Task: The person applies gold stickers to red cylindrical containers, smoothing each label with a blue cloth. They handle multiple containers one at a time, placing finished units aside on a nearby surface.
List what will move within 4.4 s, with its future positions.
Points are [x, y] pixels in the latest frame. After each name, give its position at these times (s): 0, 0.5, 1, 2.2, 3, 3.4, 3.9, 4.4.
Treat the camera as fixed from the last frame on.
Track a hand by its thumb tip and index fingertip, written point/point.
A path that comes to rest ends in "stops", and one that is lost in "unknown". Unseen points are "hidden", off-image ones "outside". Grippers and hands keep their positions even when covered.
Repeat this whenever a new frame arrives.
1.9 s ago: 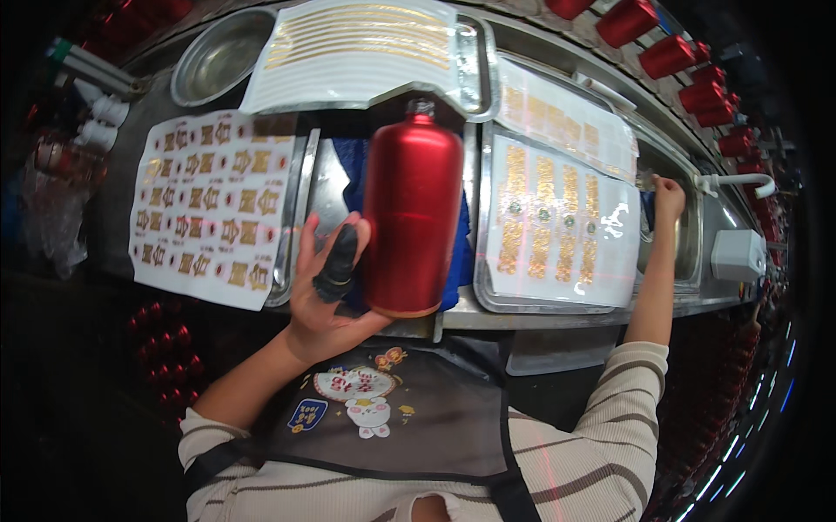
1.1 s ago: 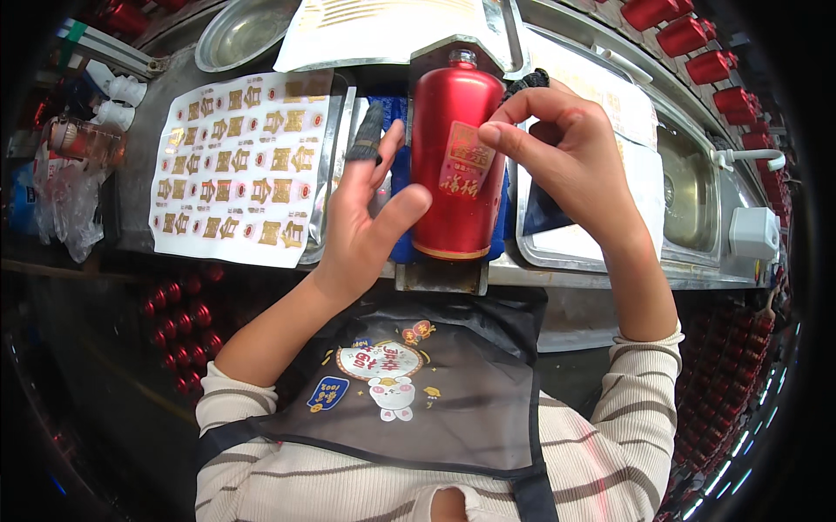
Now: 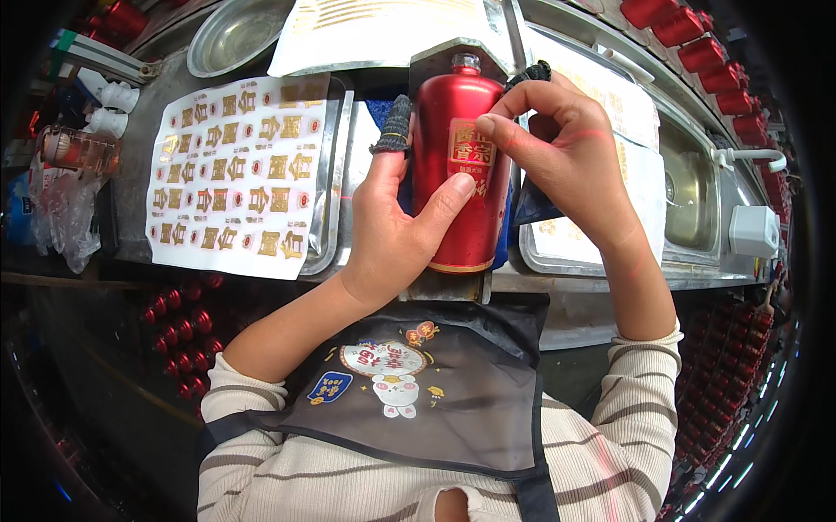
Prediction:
red metallic bottle: [461, 170] [462, 171] [462, 171] [455, 173] [456, 168] [468, 171] [478, 167] [499, 178]
blue smoothing squeegee: [534, 204] [530, 204] [531, 246] [501, 126] [494, 240] [567, 203] [536, 229] [563, 246]
small gold square-seal sticker: [469, 157] [470, 158] [474, 160] [478, 168] [470, 165] [448, 157] hidden hidden
left hand: [470, 178]/[442, 147] [467, 187]/[431, 121] [440, 150]/[430, 120] [422, 174]/[434, 140] [435, 214]/[396, 139] [481, 277]/[456, 164] [484, 285]/[461, 169] [184, 119]/[157, 120]
right hand: [489, 125]/[504, 120] [488, 125]/[506, 122] [497, 159]/[523, 132] [497, 130]/[484, 97] [487, 236]/[484, 219] [575, 165]/[565, 155] [508, 230]/[528, 169] [558, 201]/[562, 158]

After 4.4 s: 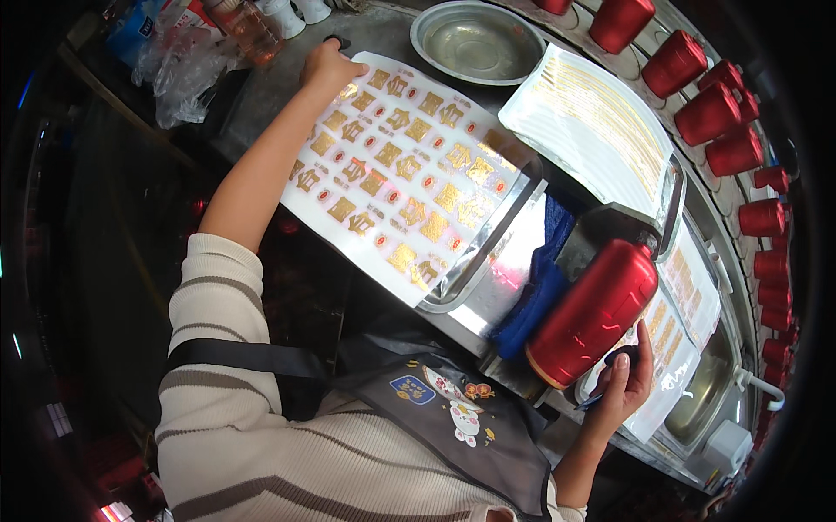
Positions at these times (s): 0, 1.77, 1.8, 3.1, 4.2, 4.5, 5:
red metallic bottle: [594, 311] [582, 298] [583, 299] [589, 300] [597, 305] stops
blue smoothing squeegee: [604, 385] [574, 384] [575, 384] hidden [604, 376] [600, 377] [618, 347]
large gold two-character sticker: [345, 91] [587, 251] [606, 280] [602, 290] [615, 298] stops
left hand: [364, 69]/[336, 49] [567, 205]/[587, 180] [585, 244]/[615, 211] [593, 314]/[584, 258] [592, 326]/[591, 246] [588, 333]/[589, 252] [587, 330]/[588, 257]
right hand: [622, 354]/[640, 324] [547, 369]/[606, 318] [548, 370]/[606, 317] [594, 324]/[623, 294] [600, 317]/[638, 266] [596, 323]/[637, 269] [598, 321]/[642, 265]

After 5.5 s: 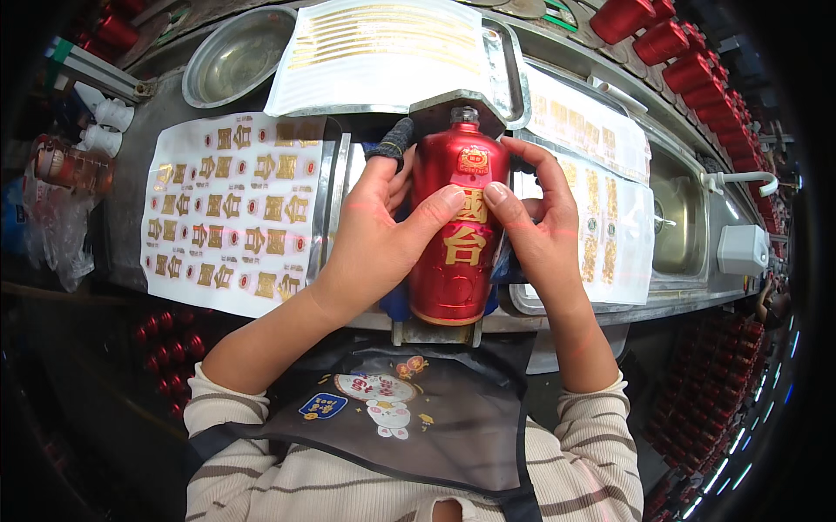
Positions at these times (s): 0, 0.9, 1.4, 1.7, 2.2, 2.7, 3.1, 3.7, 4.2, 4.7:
blue smoothing squeegee: [507, 265] [500, 246] [507, 240] [519, 252] [510, 309] [499, 308] [546, 260] [494, 230] [492, 249] [491, 258]
left hand: [461, 195]/[434, 151] [466, 153]/[437, 141] [469, 140]/[442, 135] [465, 165]/[432, 149] [442, 237]/[419, 190] [451, 254]/[421, 209] [455, 263]/[418, 204] [466, 275]/[431, 220] [440, 268]/[421, 213] [432, 241]/[429, 191]
right hand: [489, 187]/[504, 146] [479, 164]/[485, 140] [485, 152]/[484, 138] [500, 172]/[497, 145] [491, 240]/[509, 174] [479, 243]/[510, 174] [548, 195]/[534, 183] [503, 234]/[507, 209] [497, 275]/[489, 270] [494, 280]/[492, 277]

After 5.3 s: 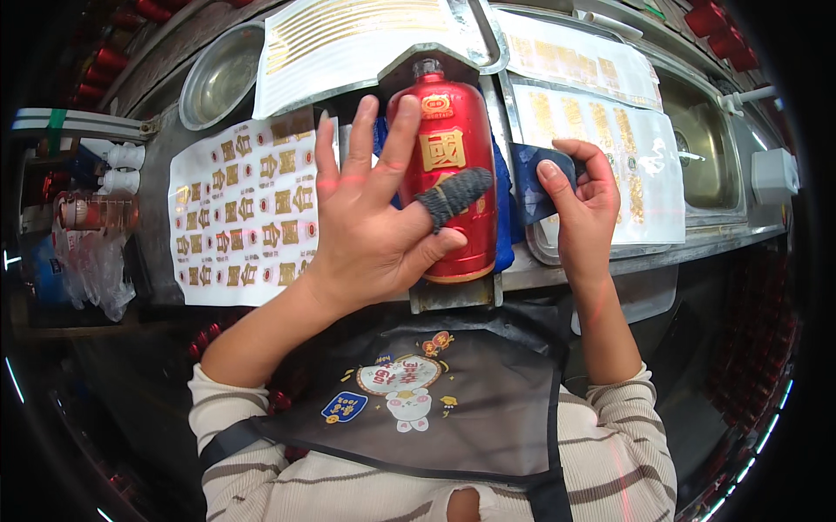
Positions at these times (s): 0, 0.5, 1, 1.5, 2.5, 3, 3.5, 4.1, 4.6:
blue smoothing squeegee: [536, 180] [493, 251] [500, 254] [547, 194] [529, 203] [664, 217] [690, 218] [553, 266] [549, 284]
gold band sticker with green emblem: [632, 163] [632, 163] [632, 163] [632, 163] [632, 163] [632, 163] [658, 150] [468, 330] [454, 237]
left hand: [461, 231]/[458, 193] [437, 187]/[395, 174] [429, 158]/[395, 155] [451, 227]/[417, 213] [426, 190]/[410, 161] [391, 189]/[396, 162] [362, 201]/[350, 154] [463, 321]/[457, 289] [397, 224]/[386, 211]
right hand: [545, 162]/[555, 145] [456, 212]/[495, 170] [458, 220]/[499, 178] [565, 145]/[545, 140] [526, 190]/[533, 165] [660, 181]/[688, 175] [693, 175]/[698, 180] [558, 300]/[570, 289] [513, 219]/[518, 220]

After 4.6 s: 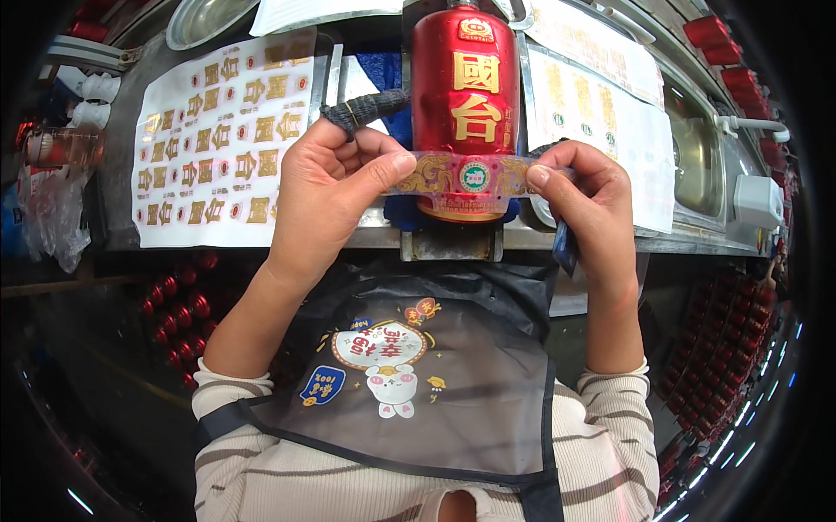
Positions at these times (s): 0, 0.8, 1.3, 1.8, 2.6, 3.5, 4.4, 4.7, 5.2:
blue smoothing squeegee: [564, 245] [559, 241] [555, 239] [553, 239] [534, 246] [487, 190] [475, 236] [529, 232] [509, 306]
gold band sticker with green emblem: [474, 176] [476, 174] [474, 175] [473, 174] [475, 174] [418, 167] [485, 175] [476, 172] [378, 210]
left hand: [407, 157]/[395, 142] [414, 148]/[402, 139] [414, 148]/[401, 142] [418, 150]/[400, 142] [446, 166]/[412, 92] [436, 186]/[411, 113] [431, 170]/[424, 129] [433, 215]/[416, 118] [490, 195]/[468, 128]
right hand: [533, 171]/[536, 175] [529, 168]/[532, 172] [523, 168]/[527, 170] [522, 166]/[525, 167] [504, 168]/[522, 131] [466, 187]/[489, 153] [469, 276]/[435, 273] [530, 235]/[538, 188] [523, 284]/[487, 262]

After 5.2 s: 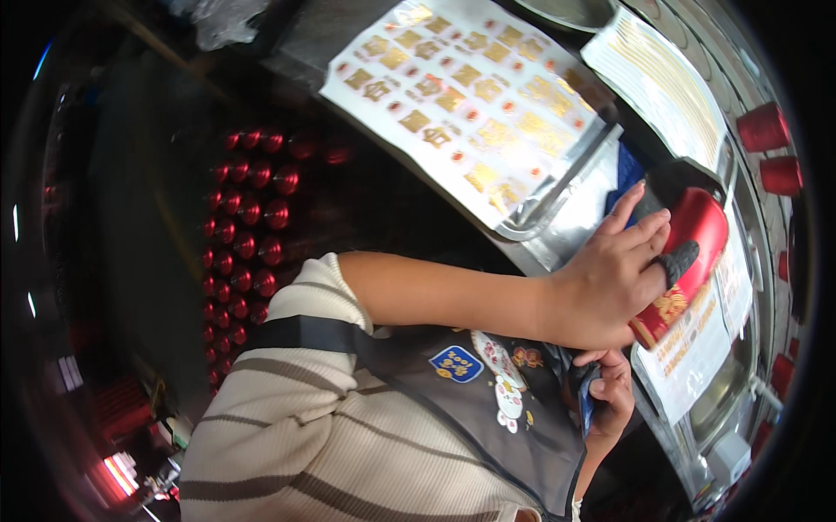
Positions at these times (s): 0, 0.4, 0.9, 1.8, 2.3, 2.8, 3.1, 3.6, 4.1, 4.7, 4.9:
red metallic bottle: [679, 268] [672, 257] [669, 259] [677, 262] [664, 254] [652, 246] [656, 246] [644, 241] [669, 255] stops
blue smoothing squeegee: [585, 395] [657, 352] [650, 340] [649, 332] [674, 330] [667, 339] [625, 342] [656, 347] [664, 339] [651, 355] [652, 363]
large gold two-character sticker: hidden hidden hidden hidden [689, 265] [665, 232] [662, 221] [672, 232] [682, 244] [696, 265] [705, 271]
gold band sticker with green emblem: [669, 308] [648, 298] [643, 297] [646, 297] [637, 303] [609, 281] [606, 269] [599, 273] [630, 293] [647, 309] [641, 297]
left hand: [635, 316]/[663, 268] [640, 296]/[647, 230] [638, 285]/[638, 252] [595, 303]/[670, 267] [599, 321]/[647, 225] [588, 306]/[634, 236] [596, 330]/[635, 226] [595, 310]/[619, 238] [604, 315]/[658, 256] [596, 306]/[651, 265] [608, 305]/[667, 253]
right hand: [608, 387]/[591, 355] [655, 348]/[684, 347] [636, 330]/[663, 329] [622, 354]/[643, 344] [655, 325]/[671, 324] [641, 331]/[662, 328] [635, 335]/[658, 330] [660, 335]/[671, 336] [663, 327]/[674, 331] [626, 342]/[655, 345] [626, 343]/[657, 343]

